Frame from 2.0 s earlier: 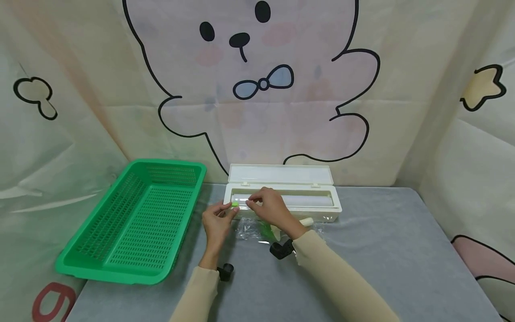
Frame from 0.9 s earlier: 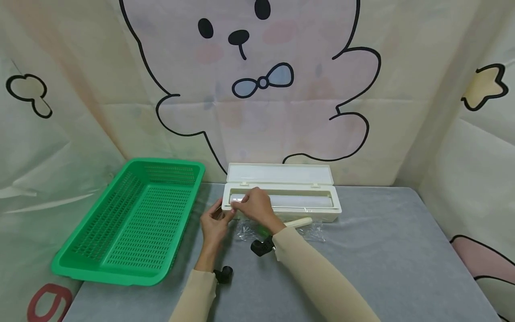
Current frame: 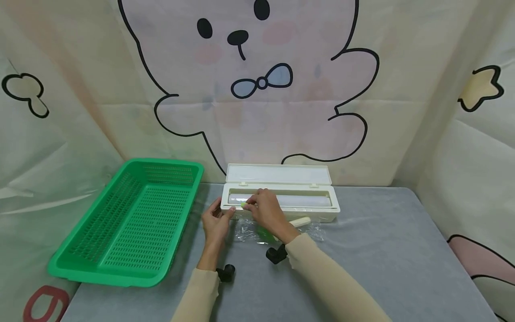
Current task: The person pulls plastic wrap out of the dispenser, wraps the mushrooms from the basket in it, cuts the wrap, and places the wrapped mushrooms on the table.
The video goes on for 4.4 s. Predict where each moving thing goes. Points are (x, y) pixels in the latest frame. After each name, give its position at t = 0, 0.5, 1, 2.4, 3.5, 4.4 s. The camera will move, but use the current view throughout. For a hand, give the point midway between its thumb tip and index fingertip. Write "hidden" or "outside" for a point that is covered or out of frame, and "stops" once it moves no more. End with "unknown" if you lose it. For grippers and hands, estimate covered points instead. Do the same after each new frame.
green slide cutter: (243, 205) (248, 205) (250, 204) (284, 206) (310, 208) (329, 208)
right hand: (246, 207) (251, 207) (254, 207) (285, 209) (322, 203) (336, 202)

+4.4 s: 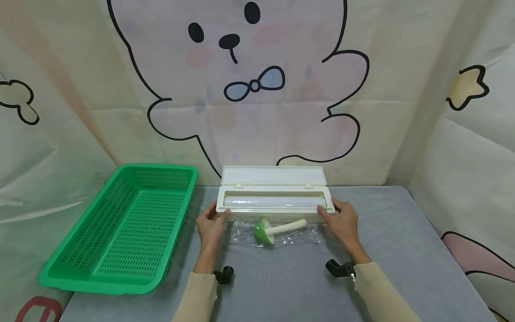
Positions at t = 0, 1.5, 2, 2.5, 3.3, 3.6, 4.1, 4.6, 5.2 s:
green-capped mushroom with white stem: (275, 230) (275, 230) (277, 232) (279, 235) (272, 237) (272, 240) (270, 239) (270, 235) (271, 233)
left hand: (225, 205) (251, 232) (260, 230) (266, 229) (272, 228) (271, 226) (270, 229) (269, 222) (266, 221)
right hand: (330, 202) (313, 232) (308, 232) (306, 232) (292, 230) (289, 233) (287, 235) (290, 234) (292, 235)

